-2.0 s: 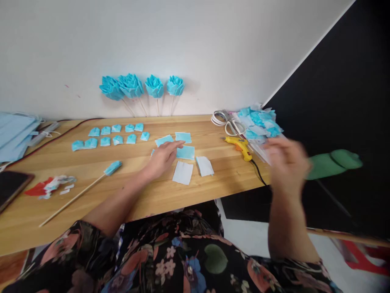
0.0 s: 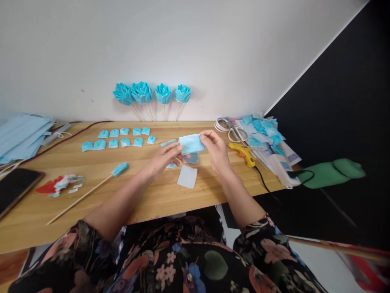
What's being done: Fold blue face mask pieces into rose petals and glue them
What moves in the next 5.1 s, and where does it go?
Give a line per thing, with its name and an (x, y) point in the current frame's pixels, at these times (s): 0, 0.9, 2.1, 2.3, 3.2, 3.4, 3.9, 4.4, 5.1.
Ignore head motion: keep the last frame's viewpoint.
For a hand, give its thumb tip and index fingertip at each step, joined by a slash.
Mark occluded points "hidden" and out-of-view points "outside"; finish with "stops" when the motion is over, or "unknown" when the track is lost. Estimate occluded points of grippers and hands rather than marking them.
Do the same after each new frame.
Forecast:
blue and white face mask piece: (191, 144) (198, 153) (214, 159) stops
blue and white face mask piece: (187, 177) (187, 177) (187, 177) (187, 177) (182, 149) (180, 145) (181, 140) (172, 144) (176, 141)
left hand: (185, 146)/(186, 151) (191, 159)/(182, 166) (185, 154)/(185, 160) (187, 154)/(186, 160) (180, 149)/(180, 148) (180, 144)/(175, 149) (168, 134)/(174, 142) (169, 140)/(167, 148) (164, 134)/(176, 144)
right hand: (201, 135)/(201, 137) (206, 149)/(202, 138) (199, 170)/(199, 169) (198, 178)/(191, 177) (186, 153)/(185, 146) (194, 140)/(183, 145) (183, 135)/(184, 139) (185, 137)/(177, 146) (180, 145)/(177, 145)

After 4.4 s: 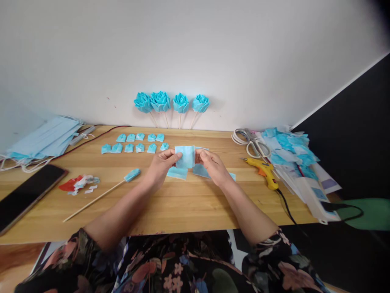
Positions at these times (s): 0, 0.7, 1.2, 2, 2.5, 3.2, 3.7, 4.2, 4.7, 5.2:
left hand: (182, 153)/(180, 159) (177, 146)/(189, 156) (186, 157)/(188, 153) (186, 154)/(185, 155) (179, 152)/(179, 151) (179, 152)/(181, 150) (180, 152)/(184, 150) (186, 158)/(187, 153) stops
right hand: (199, 151)/(190, 158) (194, 158)/(190, 157) (200, 150)/(194, 148) (193, 166)/(184, 161) unknown

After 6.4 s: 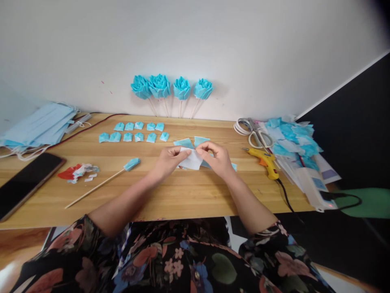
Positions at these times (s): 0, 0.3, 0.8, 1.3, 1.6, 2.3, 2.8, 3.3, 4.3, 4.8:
blue and white face mask piece: (191, 159) (192, 157) (195, 159) (191, 154) (184, 143) (186, 146) (187, 145) (188, 144) (191, 146) (192, 143)
left hand: (192, 151)/(191, 157) (194, 156)/(189, 163) (196, 162)/(191, 169) (192, 153)/(191, 155) (187, 144)/(187, 146) (189, 147)/(190, 148) (190, 149)/(191, 147) (192, 151)/(187, 135) (186, 147)/(182, 129) (192, 149)/(191, 154)
right hand: (198, 150)/(196, 153) (199, 149)/(199, 154) (196, 149)/(198, 154) (202, 146)/(197, 142) (203, 148)/(197, 142) (198, 149)/(197, 151) (198, 148)/(199, 148) (199, 148)/(198, 142) (195, 153)/(194, 134) (194, 152)/(194, 133)

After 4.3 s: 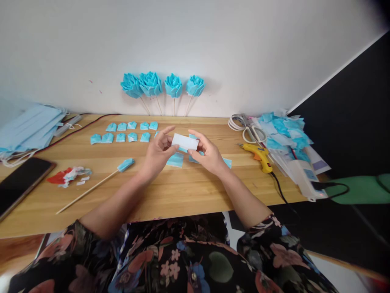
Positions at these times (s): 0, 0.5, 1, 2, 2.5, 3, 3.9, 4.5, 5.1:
blue and white face mask piece: (185, 143) (185, 141) (179, 141) (180, 142) (188, 151) (190, 155) (175, 138) stops
left hand: (180, 145)/(175, 127) (186, 146)/(185, 151) (179, 141)/(178, 145) (181, 143)/(180, 149) (187, 149)/(182, 157) (188, 154)/(185, 162) (178, 140)/(175, 146) (180, 142)/(180, 148) (181, 145)/(180, 148)
right hand: (190, 151)/(188, 131) (189, 150)/(188, 131) (195, 147)/(188, 133) (190, 148)/(184, 142) (183, 142)/(178, 123) (180, 147)/(174, 136) (182, 149)/(179, 150) (185, 142)/(184, 144) (184, 143)/(184, 141)

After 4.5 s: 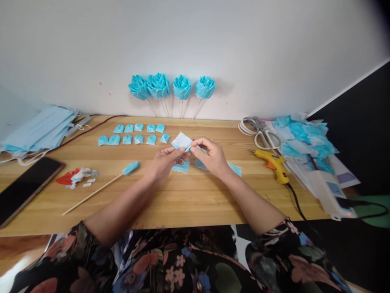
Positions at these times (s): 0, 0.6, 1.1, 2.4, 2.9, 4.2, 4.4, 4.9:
blue and white face mask piece: (182, 143) (182, 144) (182, 143) (190, 148) (189, 148) (190, 147) (191, 152) (189, 159)
left hand: (187, 148)/(187, 153) (188, 150)/(186, 153) (186, 149)/(184, 154) (185, 144)/(184, 148) (187, 151)/(183, 158) (186, 148)/(183, 156) (189, 152)/(185, 161) (191, 152)/(184, 163)
right hand: (192, 148)/(191, 149) (191, 148)/(191, 146) (191, 150)/(188, 132) (190, 152)/(196, 155) (190, 151)/(197, 156) (190, 153)/(193, 156) (192, 147)/(191, 148) (192, 150)/(188, 152)

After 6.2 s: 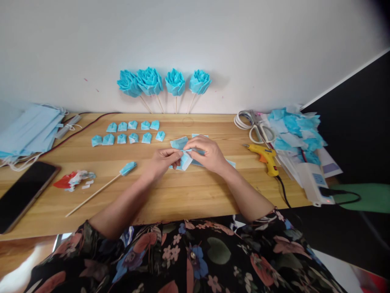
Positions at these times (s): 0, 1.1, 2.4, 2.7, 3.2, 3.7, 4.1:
blue and white face mask piece: (186, 159) (185, 153) (189, 148) (188, 149) (178, 142) (181, 144) (185, 146)
left hand: (185, 152)/(180, 163) (180, 148)/(179, 156) (185, 150)/(181, 157) (186, 153)/(183, 157) (176, 143)/(173, 153) (179, 146)/(175, 155) (184, 150)/(180, 156)
right hand: (188, 150)/(184, 152) (185, 152)/(179, 140) (190, 149)/(185, 133) (189, 152)/(182, 134) (185, 151)/(186, 149) (186, 147)/(183, 137) (184, 148)/(191, 153)

